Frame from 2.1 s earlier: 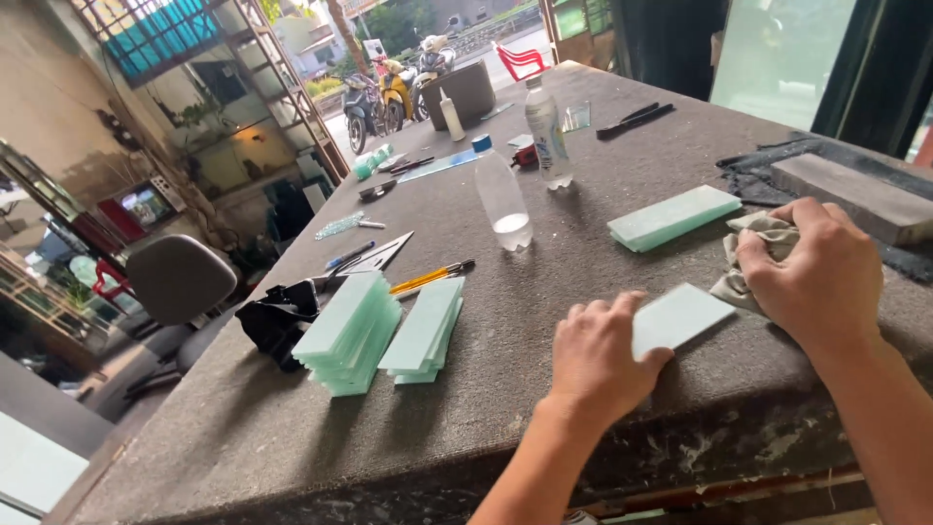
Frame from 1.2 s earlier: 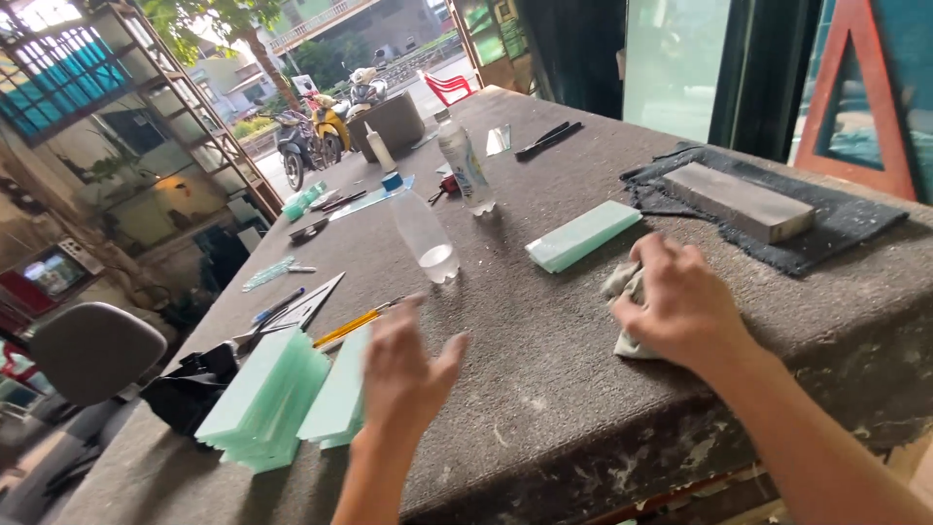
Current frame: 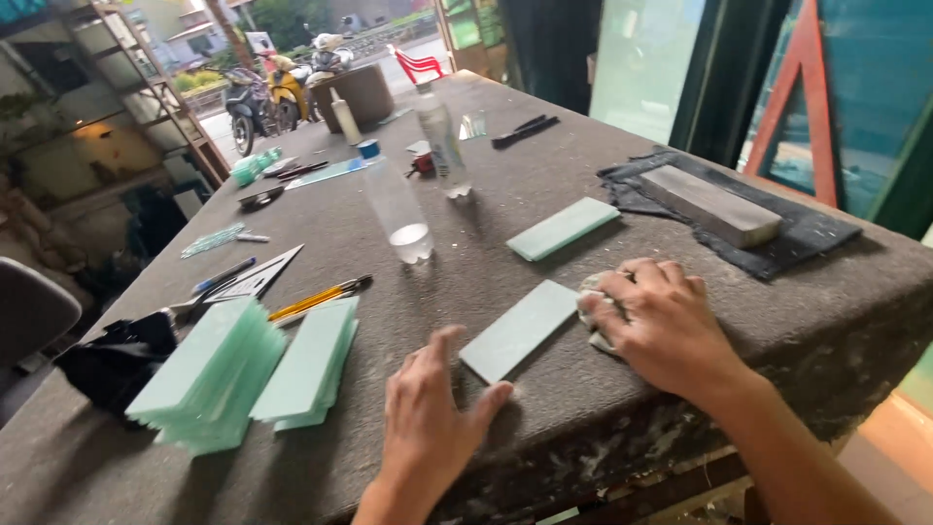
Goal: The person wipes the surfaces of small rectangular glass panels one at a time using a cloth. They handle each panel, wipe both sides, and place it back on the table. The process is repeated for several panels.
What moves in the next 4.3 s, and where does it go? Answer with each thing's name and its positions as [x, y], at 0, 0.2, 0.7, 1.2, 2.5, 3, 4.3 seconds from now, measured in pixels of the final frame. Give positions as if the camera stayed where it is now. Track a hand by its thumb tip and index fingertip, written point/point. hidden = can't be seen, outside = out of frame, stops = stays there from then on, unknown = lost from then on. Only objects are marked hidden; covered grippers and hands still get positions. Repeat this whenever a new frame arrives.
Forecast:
grey wiping cloth: [601, 309] [602, 303] [592, 288] [507, 322] [531, 273] [471, 337] [457, 353]
small rectangular glass panel: [520, 331] [520, 331] [504, 331] [497, 343] [499, 336] [470, 363] [502, 323]
left hand: [505, 386]/[460, 332] [527, 444]/[472, 359] [528, 472]/[483, 376] [527, 475]/[482, 376] [524, 475]/[482, 382] [508, 453]/[456, 410] [474, 381]/[421, 319]
right hand: [584, 307]/[594, 293] [596, 296]/[595, 282] [591, 282]/[591, 266] [504, 313]/[508, 307] [531, 278]/[532, 276] [455, 337]/[467, 321] [457, 352]/[465, 343]

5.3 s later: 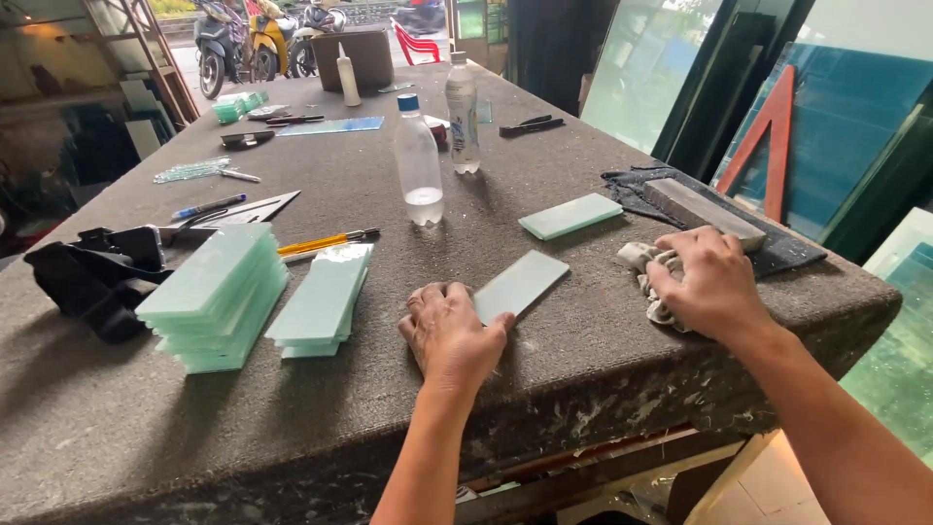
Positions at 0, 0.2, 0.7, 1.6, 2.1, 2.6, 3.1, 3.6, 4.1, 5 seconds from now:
grey wiping cloth: [652, 280] [645, 281] [616, 280] [517, 302] [538, 352] [577, 296] [518, 310] [579, 277] [633, 258] [584, 256]
small rectangular glass panel: [513, 289] [517, 285] [554, 315] [534, 332] [536, 309] [550, 315] [556, 316] [553, 308] [555, 276] [541, 273]
left hand: [510, 322]/[470, 301] [505, 320]/[480, 280] [556, 358]/[508, 304] [556, 358]/[497, 312] [511, 373]/[465, 311] [547, 347]/[502, 322] [555, 346]/[495, 327] [548, 348]/[482, 303] [512, 302]/[518, 296] [512, 304]/[505, 302]
right hand: [647, 271]/[655, 252] [653, 283]/[646, 264] [616, 253]/[612, 256] [537, 305]/[543, 307] [520, 326]/[524, 339] [570, 293]/[568, 282] [516, 315]/[524, 314] [564, 271]/[569, 271] [641, 224]/[639, 223] [582, 232]/[584, 237]

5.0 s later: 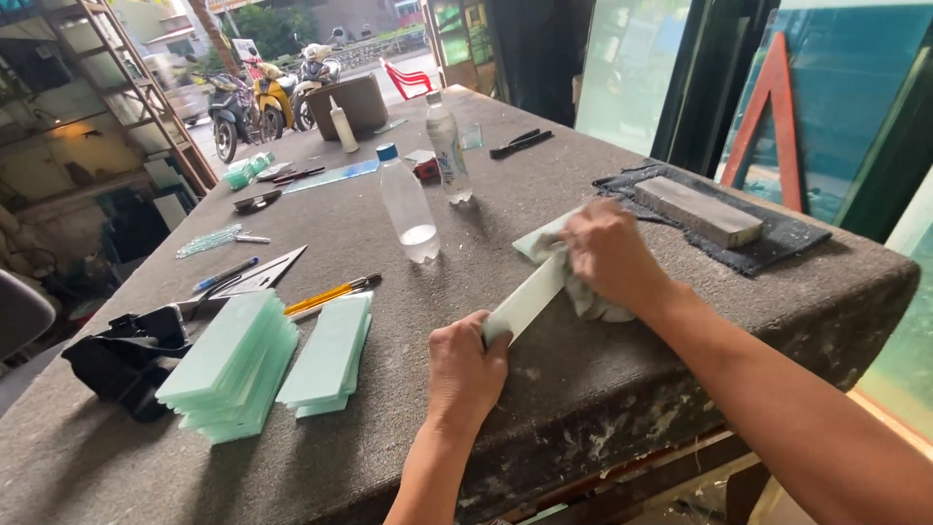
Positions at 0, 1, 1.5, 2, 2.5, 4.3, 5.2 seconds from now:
grey wiping cloth: [576, 270] [548, 301] [584, 287] [621, 255] [610, 262] [476, 312] [526, 283]
small rectangular glass panel: [528, 298] [486, 318] [306, 335] [317, 345] stops
small rectangular glass panel: [547, 235] [547, 235] [547, 235] [547, 235] [554, 231] [548, 294] [548, 294]
left hand: [505, 332]/[499, 330] [451, 328]/[451, 314] [288, 360]/[268, 340] [402, 330]/[371, 305] [534, 260]/[513, 234] unknown
right hand: [570, 247]/[573, 251] [553, 319]/[555, 293] [578, 284]/[581, 263] [643, 234]/[645, 199] [612, 285]/[602, 261] [496, 330]/[487, 301] [521, 291]/[529, 278]

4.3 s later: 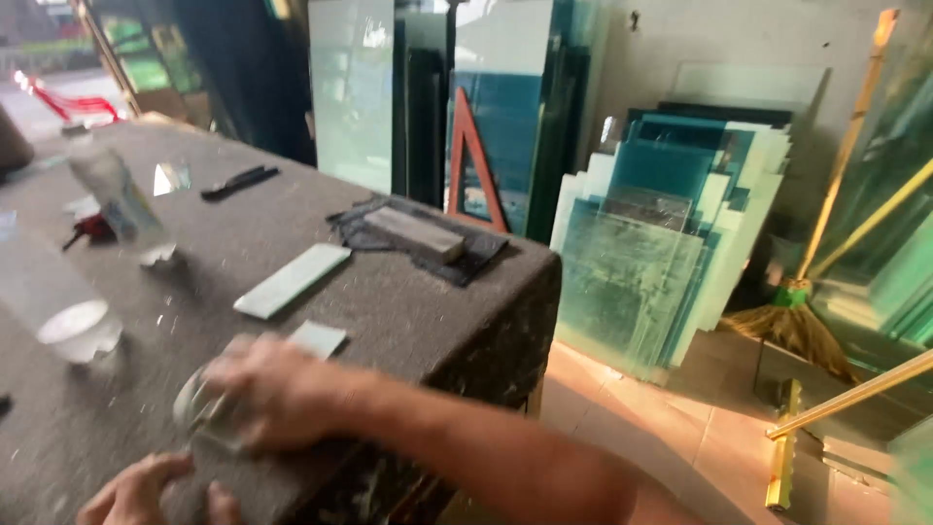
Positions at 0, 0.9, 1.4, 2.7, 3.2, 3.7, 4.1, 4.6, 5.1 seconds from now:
grey wiping cloth: [207, 405] [271, 349] [296, 337] [342, 295] [352, 292] [390, 266] [384, 272] [289, 394] [295, 362]
small rectangular glass panel: [284, 367] [284, 367] [288, 370] [292, 367] [298, 365] [312, 353] [331, 362] [328, 387] [306, 408]
right hand: [240, 420]/[223, 385] [265, 361]/[275, 341] [309, 319]/[301, 315] [328, 304]/[340, 302] [341, 297]/[359, 289] [383, 252]/[395, 251] [374, 255]/[386, 254] [302, 386]/[305, 383] [291, 385]/[265, 385]

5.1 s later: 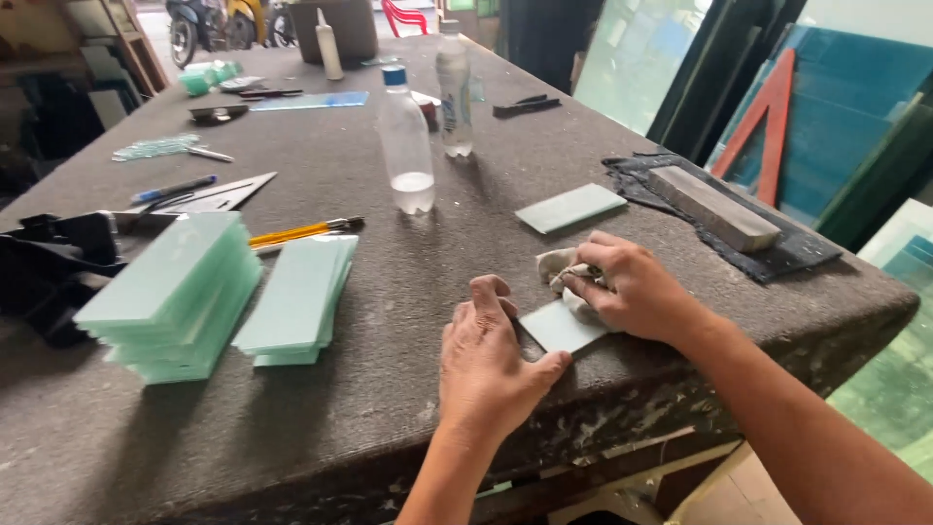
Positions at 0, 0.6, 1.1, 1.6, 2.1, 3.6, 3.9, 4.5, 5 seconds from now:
grey wiping cloth: [569, 276] [598, 268] [705, 241] [657, 264] [611, 258] [662, 265] [656, 269] [634, 276] [643, 267]
small rectangular glass panel: [577, 319] [579, 316] [593, 312] [589, 310] [578, 312] [303, 272] [281, 292] stops
small rectangular glass panel: [570, 207] [570, 207] [570, 207] [570, 207] [570, 207] [570, 207] [570, 207] [579, 207] [557, 240]
left hand: [565, 356]/[510, 300] [565, 353]/[517, 301] [561, 353]/[528, 299] [560, 355]/[530, 304] [561, 357]/[529, 302] [342, 286]/[268, 238] [365, 276]/[303, 217] [561, 233]/[544, 217] [542, 273]/[521, 221]
right hand: [559, 293]/[536, 283] [590, 290]/[565, 273] [695, 233]/[707, 244] [656, 267]/[664, 262] [601, 267]/[614, 260] [659, 254]/[652, 261] [652, 261]/[647, 257] [630, 275]/[635, 265] [648, 264]/[649, 259]

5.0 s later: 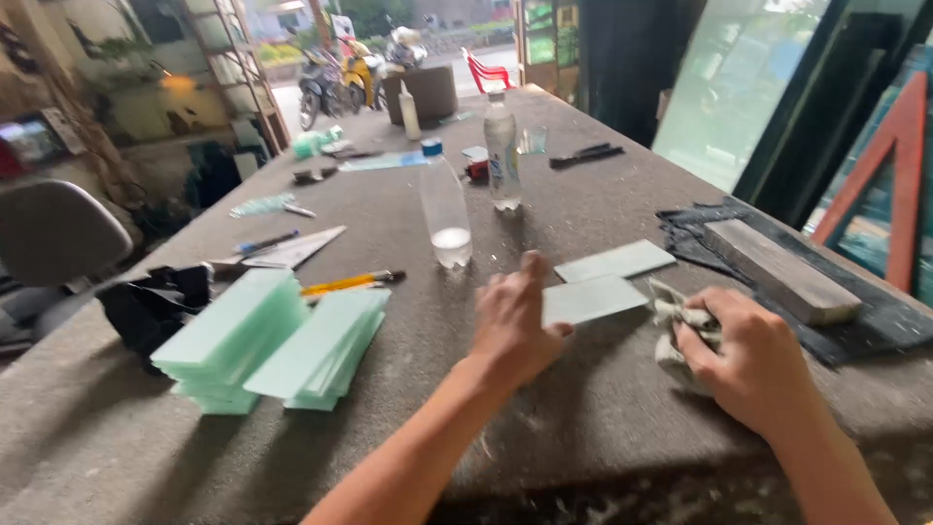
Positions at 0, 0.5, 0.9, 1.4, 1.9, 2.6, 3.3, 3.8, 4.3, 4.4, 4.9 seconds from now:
grey wiping cloth: [681, 335] [619, 324] [570, 322] [555, 350] [515, 334] [560, 328] [521, 348] [579, 353] [614, 312] [646, 308] [664, 323]
small rectangular glass panel: [586, 300] [542, 372] [518, 374] [516, 382] [539, 376] [530, 378] [537, 371] [525, 375] [540, 372] [545, 367] [561, 362]
left hand: [569, 335]/[546, 281] [524, 433]/[507, 382] [498, 446]/[503, 415] [494, 447]/[504, 411] [495, 443]/[496, 421] [489, 451]/[494, 382] [485, 440]/[476, 410] [445, 425]/[443, 361] [497, 415]/[469, 365] [500, 411]/[469, 362] [530, 399]/[504, 341]
right hand: [685, 333]/[689, 327] [609, 317]/[612, 313] [558, 334]/[565, 313] [570, 353]/[565, 329] [500, 343]/[521, 339] [560, 349]/[573, 338] [519, 365]/[533, 349] [567, 360]/[562, 350] [613, 321]/[621, 315] [654, 315]/[665, 319] [665, 319]/[672, 306]

